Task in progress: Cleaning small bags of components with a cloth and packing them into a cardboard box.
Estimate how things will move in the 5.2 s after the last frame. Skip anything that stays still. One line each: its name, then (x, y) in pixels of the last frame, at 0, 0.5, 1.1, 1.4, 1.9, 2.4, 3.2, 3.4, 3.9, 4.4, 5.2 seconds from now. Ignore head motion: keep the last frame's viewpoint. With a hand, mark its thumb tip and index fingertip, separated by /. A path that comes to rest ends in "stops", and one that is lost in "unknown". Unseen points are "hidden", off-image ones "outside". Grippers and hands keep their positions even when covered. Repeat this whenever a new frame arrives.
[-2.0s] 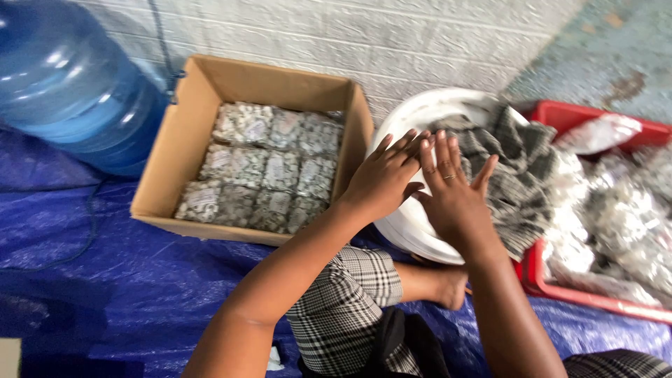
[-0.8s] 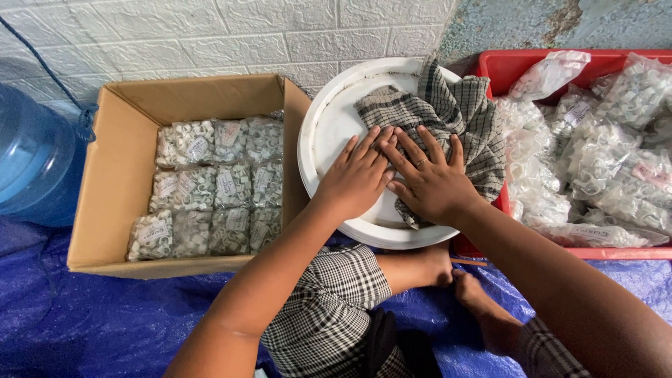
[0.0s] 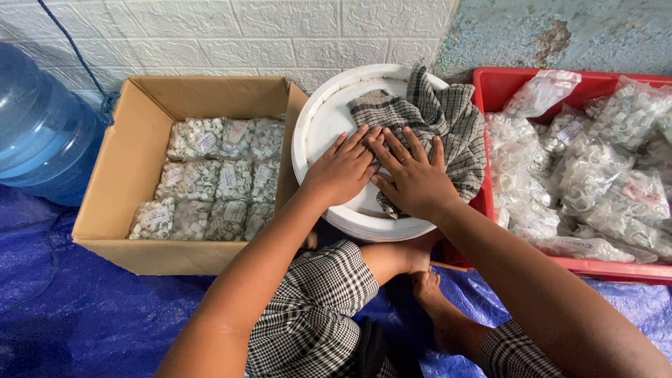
small clear bag of white components: (543, 93) (543, 93) (543, 93) (543, 93) (543, 93) (543, 93) (543, 93) (543, 93) (543, 93) (548, 88) (529, 105)
left hand: (378, 168)/(374, 151) (375, 169)/(376, 148) (373, 163)/(383, 141) (372, 165)/(375, 156) (376, 166)/(374, 160) (379, 163)/(393, 135) (386, 173)/(400, 133) (432, 166)/(450, 112) (552, 172)/(570, 131) (532, 122)/(566, 81) (521, 118)/(558, 73)
right hand: (372, 178)/(373, 141) (371, 178)/(372, 141) (374, 176)/(376, 138) (375, 178)/(375, 142) (376, 177)/(375, 138) (386, 177)/(387, 129) (402, 173)/(404, 129) (434, 176)/(450, 113) (568, 174)/(581, 123) (539, 129)/(560, 85) (544, 102)/(540, 84)

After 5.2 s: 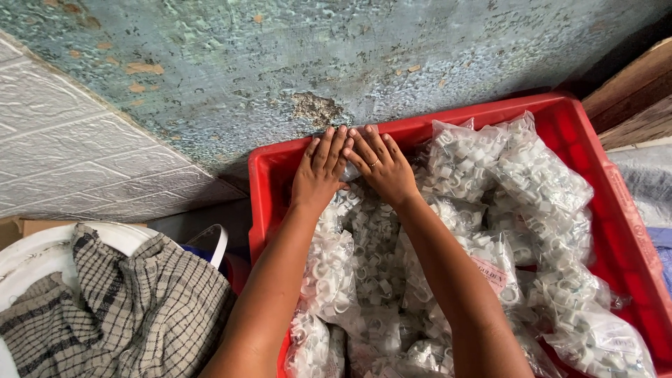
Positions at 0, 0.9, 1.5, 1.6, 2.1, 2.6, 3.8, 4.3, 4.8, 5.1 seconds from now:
grey checkered cloth: (121, 310) (121, 310) (121, 310) (121, 310) (121, 310) (121, 310) outside (68, 354) (67, 348) outside
small clear bag of white components: (350, 168) (351, 156) (284, 300) (239, 360) outside outside hidden outside outside hidden
left hand: (344, 187)/(353, 139) (345, 196)/(354, 140) (276, 364)/(245, 278) outside/(186, 340) outside outside outside outside outside outside
right hand: (364, 162)/(344, 149) (364, 170)/(352, 148) (311, 349)/(251, 274) outside/(184, 346) outside outside outside outside outside outside

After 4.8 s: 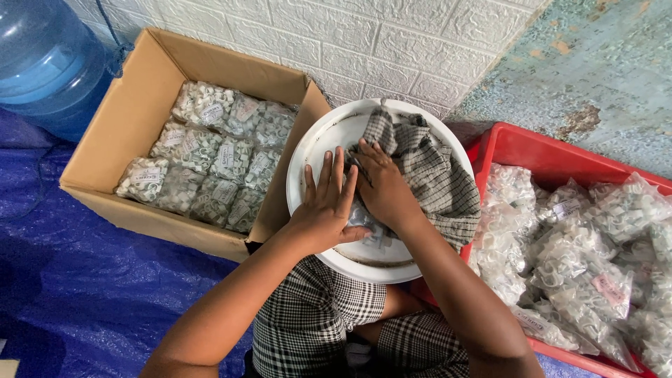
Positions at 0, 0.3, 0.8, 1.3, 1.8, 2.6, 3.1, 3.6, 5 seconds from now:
grey checkered cloth: (422, 173) (421, 207) (418, 212) (413, 196) (413, 184) (413, 186) (414, 214) (418, 212) (423, 204)
left hand: (369, 232)/(357, 165) (359, 230)/(360, 163) (370, 252)/(357, 167) (364, 255)/(352, 165) (372, 243)/(347, 175) (372, 243)/(355, 172) (358, 257)/(351, 165) (356, 208)/(361, 168) (372, 243)/(353, 165)
right hand: (357, 172)/(354, 153) (367, 212)/(367, 182) (366, 245)/(358, 220) (347, 236)/(356, 203) (346, 191)/(346, 167) (346, 164)/(352, 140) (374, 256)/(350, 233) (370, 241)/(361, 207) (374, 195)/(359, 182)

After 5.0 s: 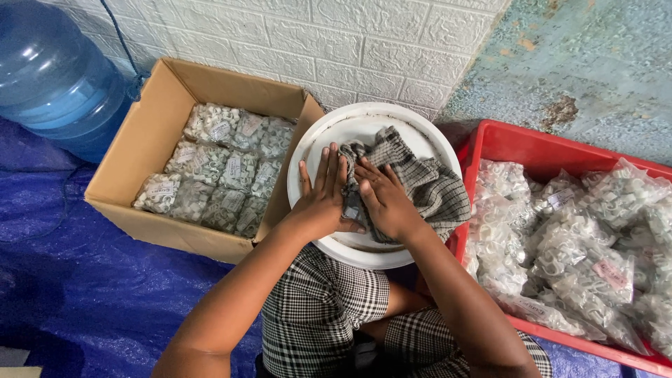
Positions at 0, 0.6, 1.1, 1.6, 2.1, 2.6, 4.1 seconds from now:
grey checkered cloth: (407, 187) (397, 175) (395, 177) (419, 176) stops
small clear bag of white components: (353, 208) (348, 211) (348, 212) (359, 197) (355, 199) (355, 203) (369, 193)
left hand: (367, 229)/(344, 159) (361, 232)/(349, 163) (361, 233)/(346, 162) (364, 235)/(344, 161) (360, 239)/(348, 173) (348, 213)/(341, 169) (373, 211)/(368, 169)
right hand: (361, 179)/(350, 173) (342, 170)/(332, 165) (349, 167)/(342, 158) (399, 170)/(396, 156) (349, 210)/(362, 160) (350, 218)/(357, 172) (393, 191)/(402, 159)

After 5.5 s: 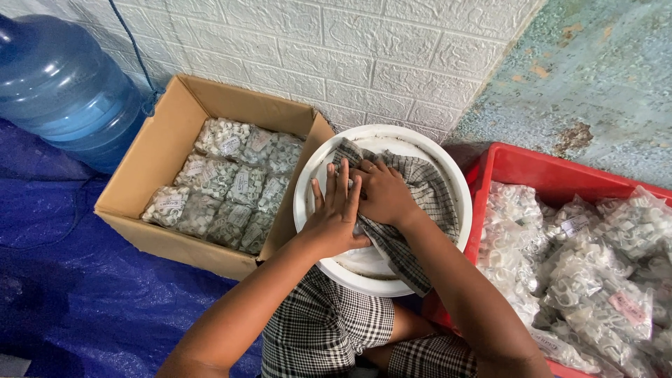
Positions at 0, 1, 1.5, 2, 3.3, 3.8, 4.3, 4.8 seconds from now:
grey checkered cloth: (404, 205) (408, 223) (413, 217) (400, 228) (406, 204) (401, 195) (409, 198) (408, 197)
small clear bag of white components: (358, 226) hidden hidden hidden hidden hidden (370, 207) (369, 198)
left hand: (365, 236)/(360, 174) (387, 251)/(359, 186) (384, 248)/(379, 190) (348, 191)/(368, 182) (372, 227)/(385, 200) (373, 229)/(386, 200) (374, 233)/(381, 196) (374, 235)/(380, 194)
right hand: (351, 192)/(348, 178) (393, 220)/(380, 202) (374, 237)/(379, 211) (368, 259)/(348, 252) (371, 197)/(364, 199) (364, 187)/(370, 193) (382, 185)/(380, 174) (371, 191)/(369, 175)

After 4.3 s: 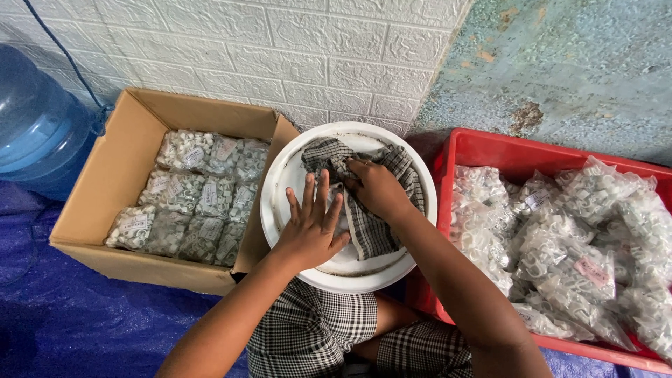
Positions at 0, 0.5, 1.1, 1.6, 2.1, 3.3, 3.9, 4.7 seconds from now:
grey checkered cloth: (373, 194) (371, 194) (369, 194) (367, 196) (370, 199) (378, 206) (366, 223) (368, 195)
small clear bag of white components: (336, 208) (335, 199) hidden hidden hidden (332, 230) (313, 251) (337, 227)
left hand: (344, 233)/(345, 196) (345, 235)/(343, 194) (346, 236)/(342, 193) (347, 238)/(342, 191) (348, 237)/(341, 189) (330, 205)/(328, 178) (304, 194)/(314, 173) (358, 240)/(326, 189)
right hand: (346, 185)/(344, 173) (335, 192)/(332, 176) (335, 204)/(332, 181) (331, 206)/(327, 192) (345, 207)/(334, 181) (360, 209)/(350, 186) (349, 257)/(329, 243) (345, 196)/(333, 176)

